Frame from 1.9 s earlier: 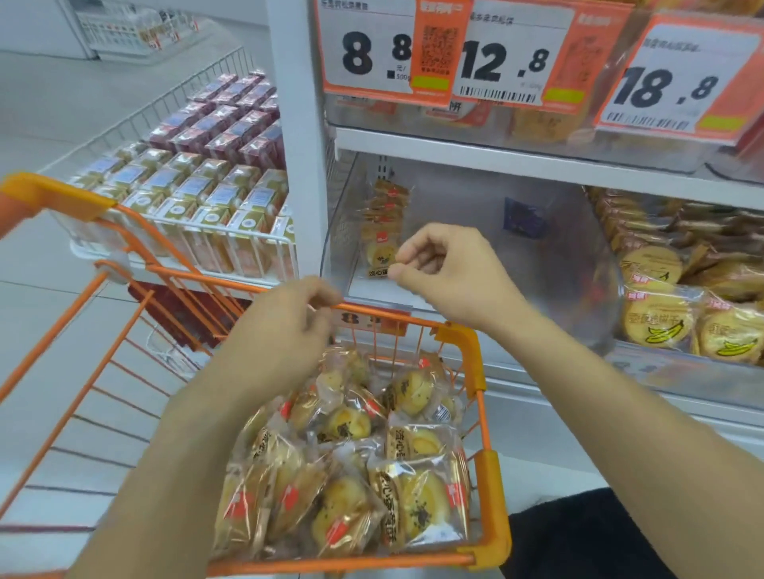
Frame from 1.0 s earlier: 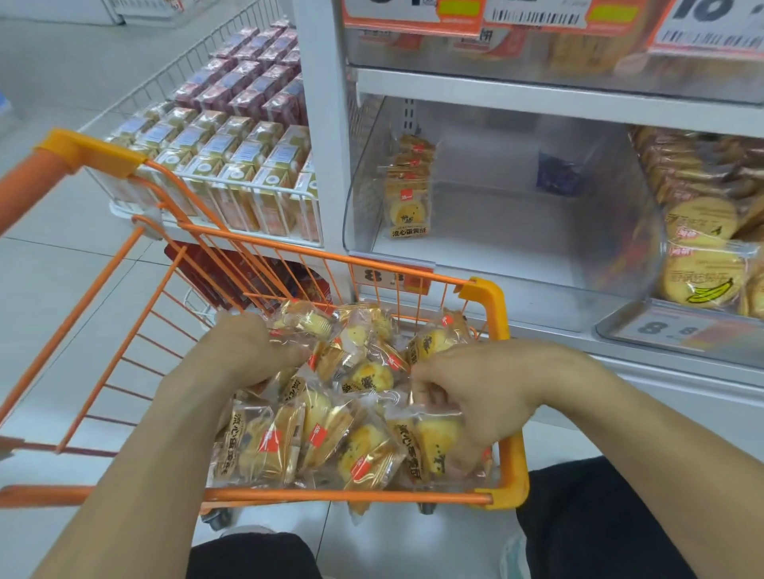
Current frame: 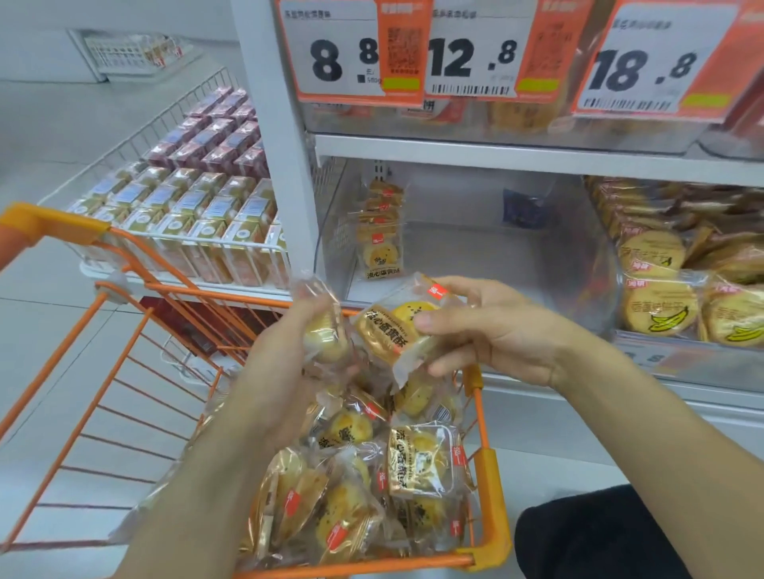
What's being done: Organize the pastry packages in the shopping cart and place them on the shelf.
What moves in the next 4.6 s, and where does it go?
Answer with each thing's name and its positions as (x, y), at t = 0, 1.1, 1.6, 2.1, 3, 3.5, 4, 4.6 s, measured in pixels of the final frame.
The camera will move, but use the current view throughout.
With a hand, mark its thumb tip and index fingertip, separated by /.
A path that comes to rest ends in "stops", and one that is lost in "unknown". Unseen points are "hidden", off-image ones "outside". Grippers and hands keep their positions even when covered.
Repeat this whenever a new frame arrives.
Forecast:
wrapped yellow pastry: (403, 325) (391, 346) (441, 277) (374, 282) stops
wrapped yellow pastry: (322, 332) (371, 305) (455, 231) (371, 256) stops
wrapped yellow pastry: (423, 460) (423, 460) (423, 460) (423, 460) (423, 460) (414, 463) (402, 448) (430, 323)
wrapped yellow pastry: (346, 516) (346, 516) (346, 516) (346, 516) (346, 516) (346, 516) (357, 498) (337, 363)
left hand: (338, 297)/(363, 318) (404, 296)/(398, 293) (377, 300)/(376, 284) (405, 342)/(379, 302) (383, 336)/(380, 329) (398, 509)/(365, 440) (380, 536)/(362, 454) (329, 305)/(378, 344)
right hand: (418, 330)/(400, 297) (379, 350)/(384, 301) (424, 301)/(441, 222) (368, 305)/(378, 248) (390, 276)/(398, 279) (432, 501)/(403, 422) (397, 492)/(390, 412) (443, 295)/(392, 329)

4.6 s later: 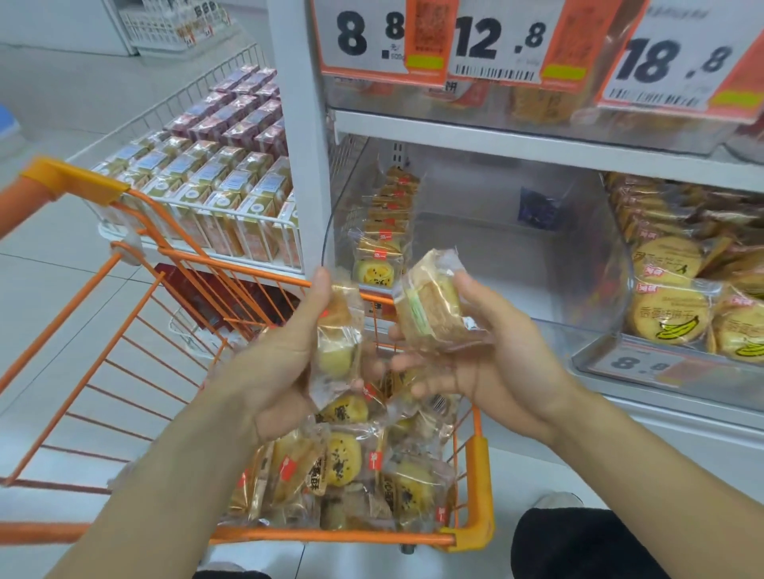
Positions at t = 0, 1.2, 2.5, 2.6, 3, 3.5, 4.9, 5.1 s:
wrapped yellow pastry: (432, 304) (391, 276) (415, 259) (422, 260) (453, 230) (442, 205) stops
wrapped yellow pastry: (338, 338) (342, 277) (377, 259) (380, 262) (393, 271) (385, 271) stops
left hand: (334, 277)/(380, 322) (385, 258)/(380, 266) (374, 269)/(385, 270) (379, 269)/(375, 277) (380, 275)/(374, 275) (433, 279)/(422, 276) (368, 338)/(367, 317) (378, 385)/(352, 336)
right hand: (448, 278)/(394, 309) (459, 320)/(452, 247) (396, 271)/(396, 275) (409, 265)/(407, 266) (449, 238)/(450, 221) (457, 214)/(459, 198) (398, 409)/(410, 360) (424, 442)/(425, 375)

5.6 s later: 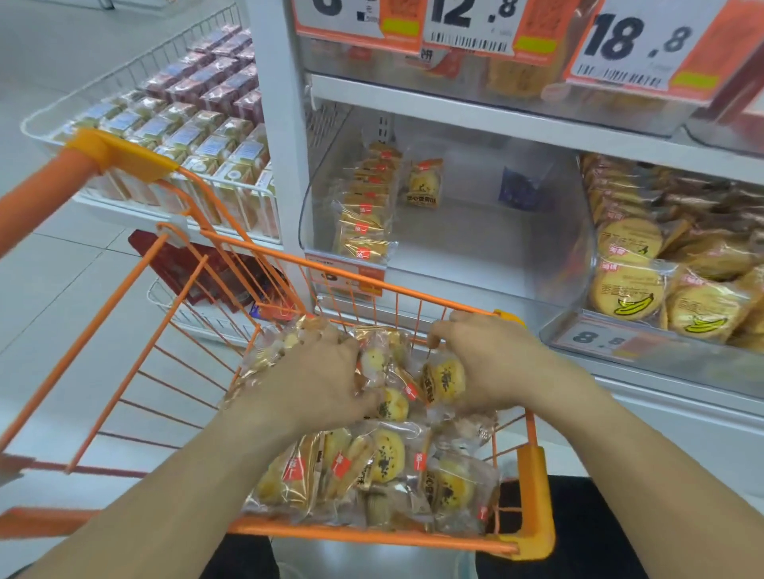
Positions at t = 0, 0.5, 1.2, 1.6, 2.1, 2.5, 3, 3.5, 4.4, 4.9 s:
wrapped yellow pastry: (443, 378) (449, 286) (432, 292) (422, 335) (424, 322) (422, 268) (425, 292) (474, 202) (419, 210) (423, 211)
wrapped yellow pastry: hidden (358, 325) (396, 304) (370, 329) (385, 297) (425, 227) (434, 245) (498, 162) (422, 183) (424, 180)
left hand: (385, 388)/(356, 359) (350, 299)/(343, 313) (362, 318)/(396, 266) (401, 287)/(418, 313) (433, 329)/(416, 293) unknown
right hand: (443, 409)/(428, 342) (454, 298)/(457, 300) (424, 323)/(410, 293) (408, 374)/(409, 295) (404, 355)/(416, 260) (421, 297)/(396, 268) (412, 321)/(417, 254) (451, 223)/(477, 188) (398, 249)/(419, 210) (420, 253)/(432, 232)

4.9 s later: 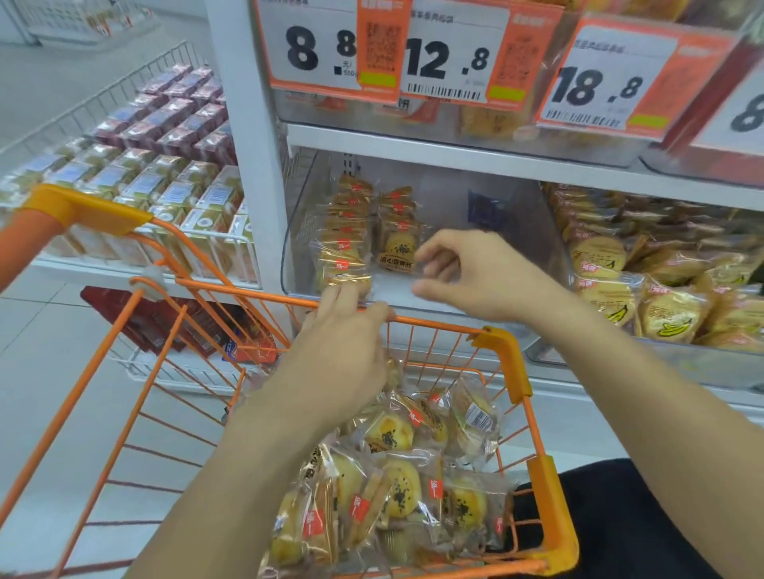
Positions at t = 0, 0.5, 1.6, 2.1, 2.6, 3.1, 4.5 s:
wrapped yellow pastry: (392, 431) (391, 428) (486, 327) (432, 336) (432, 336) (420, 318) (391, 277)
wrapped yellow pastry: hidden (380, 373) (409, 363) (393, 355) (404, 302) (409, 258) (393, 241)
left hand: (377, 332)/(394, 303) (372, 381)/(362, 359) (377, 311)/(373, 329) (383, 279)/(390, 336) (461, 301)/(425, 305) (424, 264)/(416, 261) (400, 306)/(379, 286)
right hand: (410, 289)/(418, 265) (406, 430)/(409, 406) (477, 293)/(455, 274) (445, 297)/(427, 298) (440, 299)/(429, 277) (423, 322)/(429, 251) (384, 292)/(384, 276)

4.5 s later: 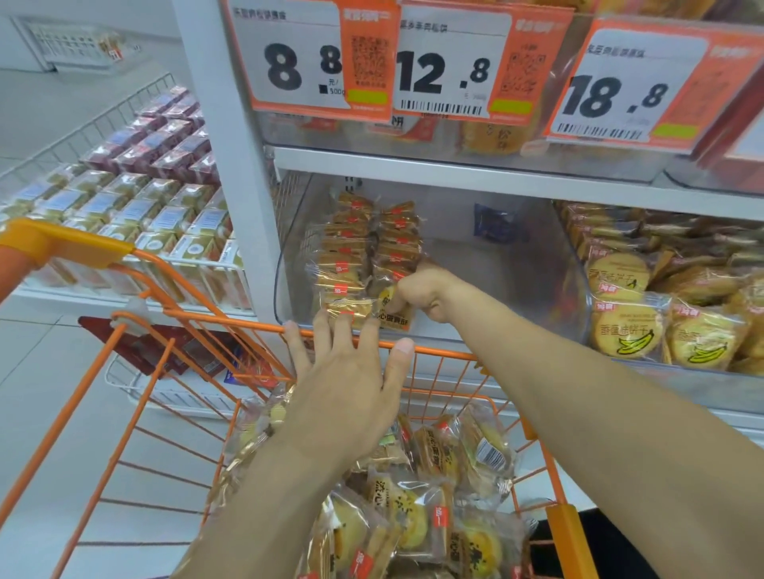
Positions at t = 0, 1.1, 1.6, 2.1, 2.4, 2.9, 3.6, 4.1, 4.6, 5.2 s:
wrapped yellow pastry: (407, 517) (407, 517) (407, 517) (419, 506) (452, 398) (469, 332) (435, 325) (452, 239) (399, 290) (393, 296)
wrapped yellow pastry: (356, 537) (356, 537) (356, 537) (353, 522) (362, 410) (391, 371) (414, 370) (441, 284) (401, 316) (394, 321)
left hand: (400, 338)/(379, 312) (400, 357)/(374, 308) (379, 489)/(365, 469) (361, 531)/(357, 488) (381, 379)/(351, 397) (391, 331)/(402, 352) (451, 369)/(427, 324) (394, 342)/(365, 290) (386, 356)/(361, 312) (385, 356)/(362, 310)
right hand: (387, 314)/(387, 297) (392, 321)/(401, 297) (394, 472)/(398, 451) (431, 535)/(419, 469) (457, 414)/(451, 369) (477, 303)/(457, 308) (418, 334)/(423, 303) (428, 319)/(463, 241) (403, 339)/(408, 283) (393, 311)/(416, 297)

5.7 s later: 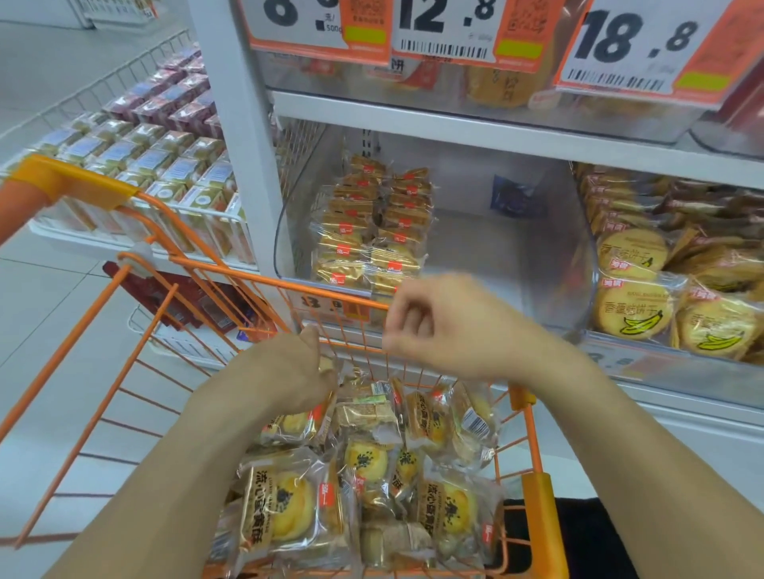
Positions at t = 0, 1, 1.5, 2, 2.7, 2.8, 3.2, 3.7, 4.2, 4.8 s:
wrapped yellow pastry: (472, 420) (454, 415) (460, 316) (475, 294) (472, 279) (446, 287) (415, 314) (428, 280) (458, 256) (464, 215)
wrapped yellow pastry: (296, 423) (340, 400) (364, 324) (363, 296) (387, 298) (394, 310) (392, 277) (431, 238) (444, 206) (461, 185)
left hand: (338, 368)/(313, 343) (388, 361)/(366, 370) (359, 262)/(372, 330) (351, 244)/(384, 281) (388, 246)/(381, 257) (387, 251)/(417, 265) (434, 292)/(427, 275) (430, 272)/(413, 251) (411, 268)/(387, 220) (406, 322)/(384, 253)
right hand: (382, 343)/(388, 337) (451, 457)/(415, 393) (477, 261)/(430, 292) (460, 303)/(448, 296) (484, 265)/(467, 252) (459, 266)/(452, 253) (434, 267)/(412, 253) (410, 308)/(407, 273) (440, 275)/(463, 216) (440, 215)/(463, 200)

